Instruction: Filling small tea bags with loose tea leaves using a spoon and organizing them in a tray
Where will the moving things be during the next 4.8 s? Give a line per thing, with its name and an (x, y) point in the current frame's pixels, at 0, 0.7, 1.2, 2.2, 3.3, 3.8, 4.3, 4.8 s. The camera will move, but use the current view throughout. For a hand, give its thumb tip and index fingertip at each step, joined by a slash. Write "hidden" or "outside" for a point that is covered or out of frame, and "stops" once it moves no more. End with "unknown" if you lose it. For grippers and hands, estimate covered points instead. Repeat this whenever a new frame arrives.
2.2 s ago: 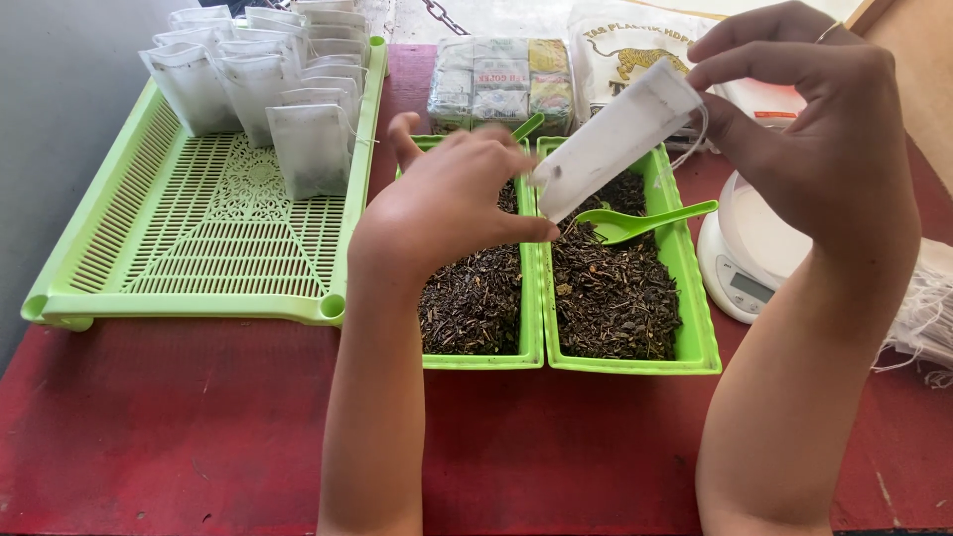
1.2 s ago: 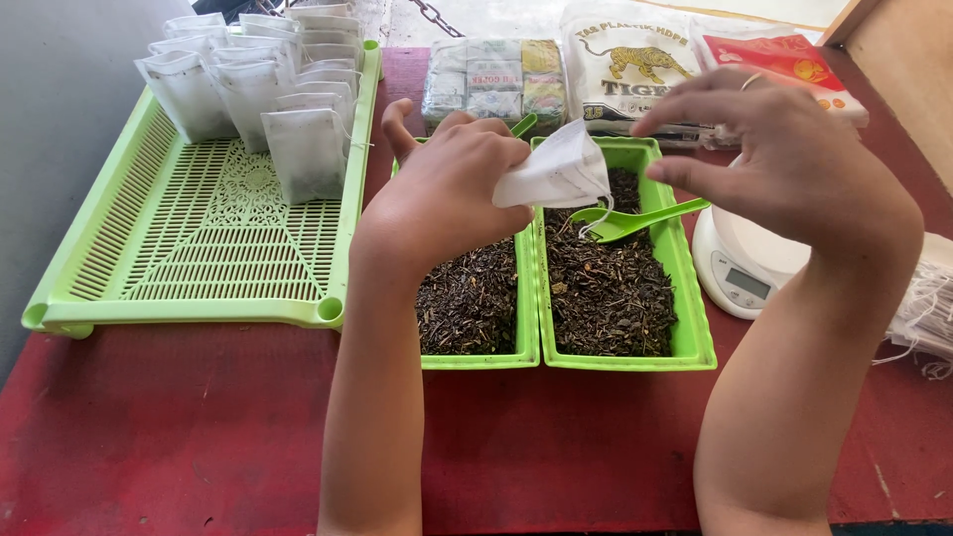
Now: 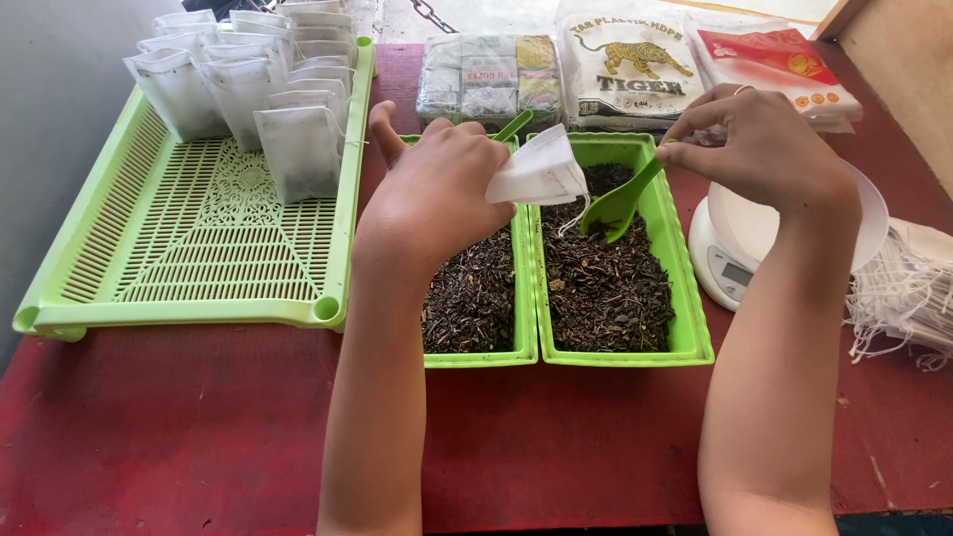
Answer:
white drawstring tea bag: (530, 174) (529, 178) (530, 184) (560, 195) (565, 189) (560, 184) (553, 182) (542, 168)
green plastic soup spoon: (625, 198) (621, 201) (643, 173) (669, 130) (654, 108) (654, 102) (652, 80) (678, 136)
left hand: (507, 207)/(495, 194) (502, 205)/(493, 204) (495, 210)/(491, 216) (544, 232)/(522, 219) (571, 228)/(533, 228) (563, 219)/(535, 226) (560, 211)/(537, 210) (545, 203)/(501, 205)
right hand: (658, 153)/(664, 154) (662, 151)/(653, 157) (697, 119)/(694, 121) (761, 50)/(747, 52) (728, 47)/(731, 56) (739, 45)/(737, 49) (769, 44)/(762, 34) (750, 60)/(751, 52)

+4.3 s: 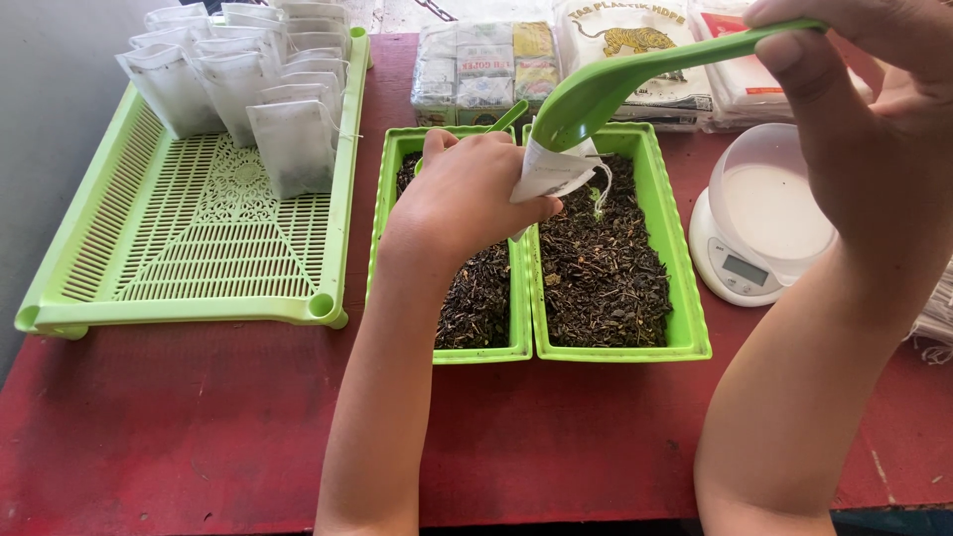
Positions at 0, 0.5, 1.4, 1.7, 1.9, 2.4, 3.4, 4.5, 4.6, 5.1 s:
white drawstring tea bag: (546, 174) (535, 160) (545, 176) (542, 175) (541, 174) (544, 174) (565, 153) (595, 113) (598, 121) (610, 116)
green plastic soup spoon: (643, 69) (675, 125) (694, 110) (686, 97) (640, 154) (624, 211) stops
left hand: (553, 204)/(531, 204) (538, 196)/(495, 198) (538, 212)/(507, 207) (535, 212)/(504, 208) (532, 211)/(503, 207) (536, 212)/(507, 205) (579, 208)/(529, 187) (574, 125)/(549, 123) (581, 129)/(564, 131) (589, 193)/(555, 142)
right hand: (764, 29)/(758, 19) (749, 45)/(751, 37) (843, 12)/(835, 33) (764, 33)/(760, 32) (681, 95)/(695, 91) (671, 167)/(690, 188) (609, 154)/(604, 139) (668, 78)/(671, 65) (650, 90)/(650, 75) (681, 60)/(686, 49)

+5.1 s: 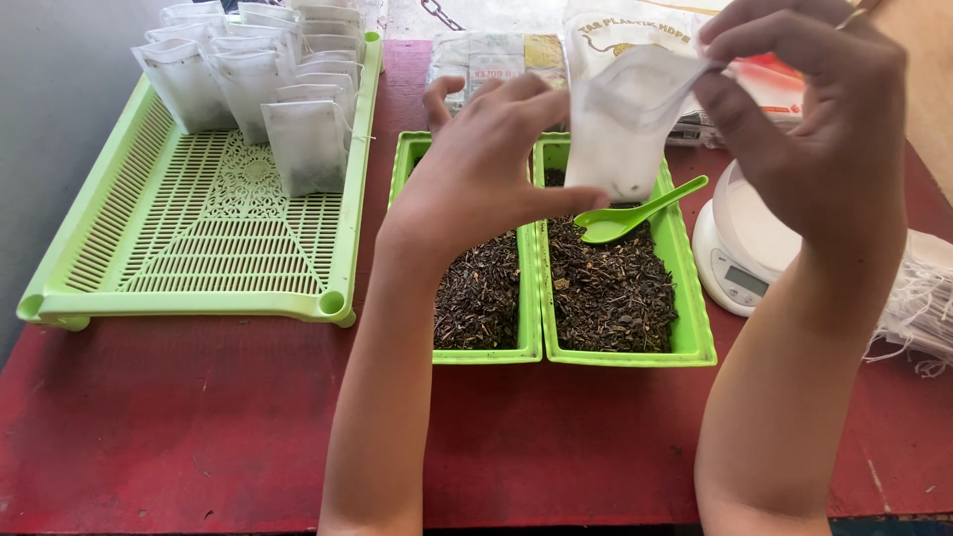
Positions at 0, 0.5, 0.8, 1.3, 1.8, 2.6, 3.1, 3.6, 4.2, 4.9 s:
white drawstring tea bag: (628, 125) (633, 114) (619, 106) (616, 88) (622, 80) (629, 84) (643, 91) (654, 84) (630, 87) (657, 115)
left hand: (606, 199)/(573, 148) (614, 178)/(575, 183) (606, 163)/(575, 178) (606, 186)/(554, 186) (585, 170)/(558, 178) (587, 170)/(579, 184) (597, 178)/(574, 184) (583, 169)/(581, 170) (609, 168)/(575, 171) (603, 189)/(581, 173)
right hand: (699, 74)/(704, 64) (715, 62)/(714, 43) (646, 171)/(637, 122) (635, 157)/(620, 117) (631, 162)/(623, 135) (627, 167)/(642, 158) (624, 175)/(617, 166) (627, 174)/(645, 170) (636, 142)/(636, 130) (631, 153)/(633, 104)

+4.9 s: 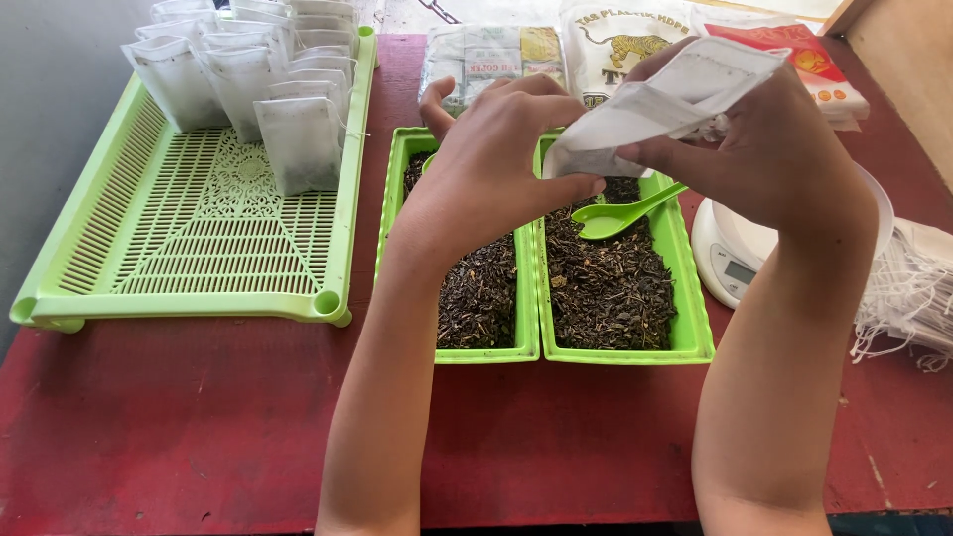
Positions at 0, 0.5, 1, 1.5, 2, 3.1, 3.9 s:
white drawstring tea bag: (655, 109) (639, 159) (625, 148) (622, 148) (569, 141) (590, 185) (578, 183)
left hand: (600, 186)/(578, 169) (558, 154)/(586, 153) (592, 163)/(572, 165) (634, 147)/(608, 132) (551, 115)/(541, 130) (603, 165)/(600, 129) (569, 131)/(574, 145)
right hand: (629, 148)/(630, 98) (628, 164)/(614, 131) (627, 154)/(618, 120) (614, 161)/(619, 140) (670, 144)/(640, 117) (608, 148)/(617, 145) (611, 153)/(598, 139)

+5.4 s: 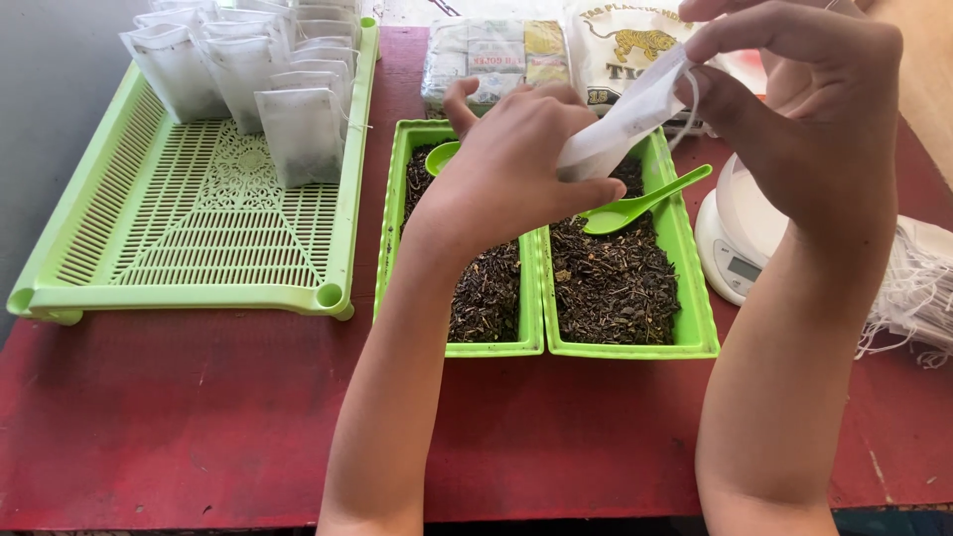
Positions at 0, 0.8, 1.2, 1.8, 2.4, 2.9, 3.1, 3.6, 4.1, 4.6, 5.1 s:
white drawstring tea bag: (625, 119) (612, 123) (597, 132) (581, 127) (584, 130) (590, 133) (588, 133) (590, 133) (571, 146) (553, 169) (558, 182)
green plastic soup spoon: (640, 204) (640, 204) (640, 204) (640, 204) (630, 185) (629, 183) (621, 171) (614, 182) (648, 163) (672, 149) (699, 129)
left hand: (619, 192)/(576, 183) (571, 192)/(540, 182) (569, 173)/(542, 186) (534, 164)/(519, 174) (538, 169)/(519, 174) (548, 171)/(524, 182) (545, 172)/(522, 181) (546, 172)/(522, 181) (530, 186)/(510, 174) (489, 197)/(490, 196) (481, 204)/(492, 208)
right hand: (672, 65)/(684, 50) (682, 80)/(687, 63) (659, 101)/(667, 82) (699, 181)/(707, 170) (683, 160)/(679, 156) (667, 154)/(670, 148) (664, 127)/(676, 123) (658, 153)/(652, 148) (698, 125)/(696, 124) (746, 95)/(741, 86) (811, 44)/(795, 56)

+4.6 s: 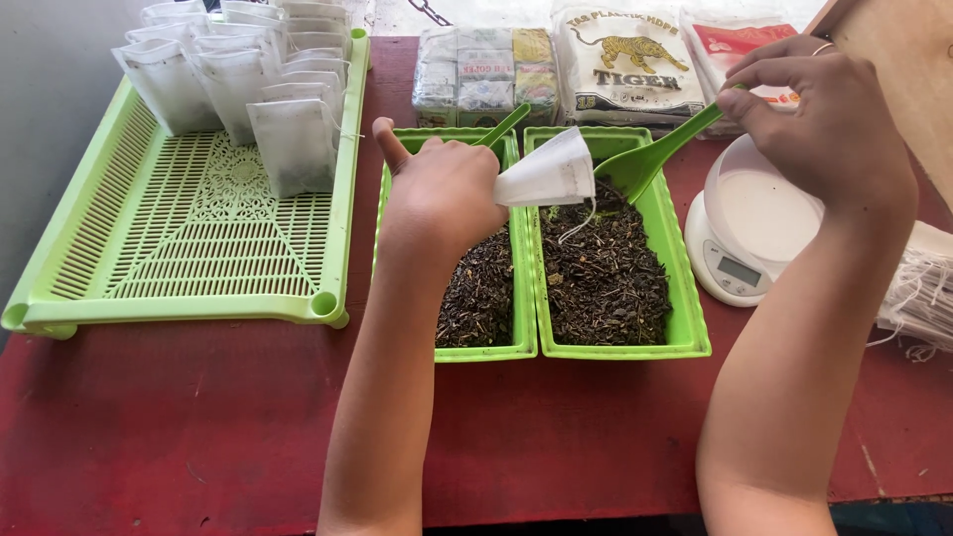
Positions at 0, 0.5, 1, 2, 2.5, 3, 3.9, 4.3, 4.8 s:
white drawstring tea bag: (543, 174) (549, 187) (572, 186) (578, 156) (567, 143) (550, 149) (554, 152) (564, 152) (574, 145)
green plastic soup spoon: (658, 153) (683, 134) (674, 124) (665, 88) (684, 50) (701, 17) (628, 209) stops
left hand: (481, 203)/(482, 201) (473, 210)/(485, 213) (537, 230)/(505, 223) (583, 219)/(529, 220) (571, 200)/(510, 208) (554, 193)/(498, 202) (551, 203)/(499, 201) (554, 200)/(506, 206) (566, 192)/(510, 202)
right hand: (730, 98)/(725, 89) (790, 48)/(775, 60) (772, 43)/(758, 39) (747, 33)/(745, 35) unknown

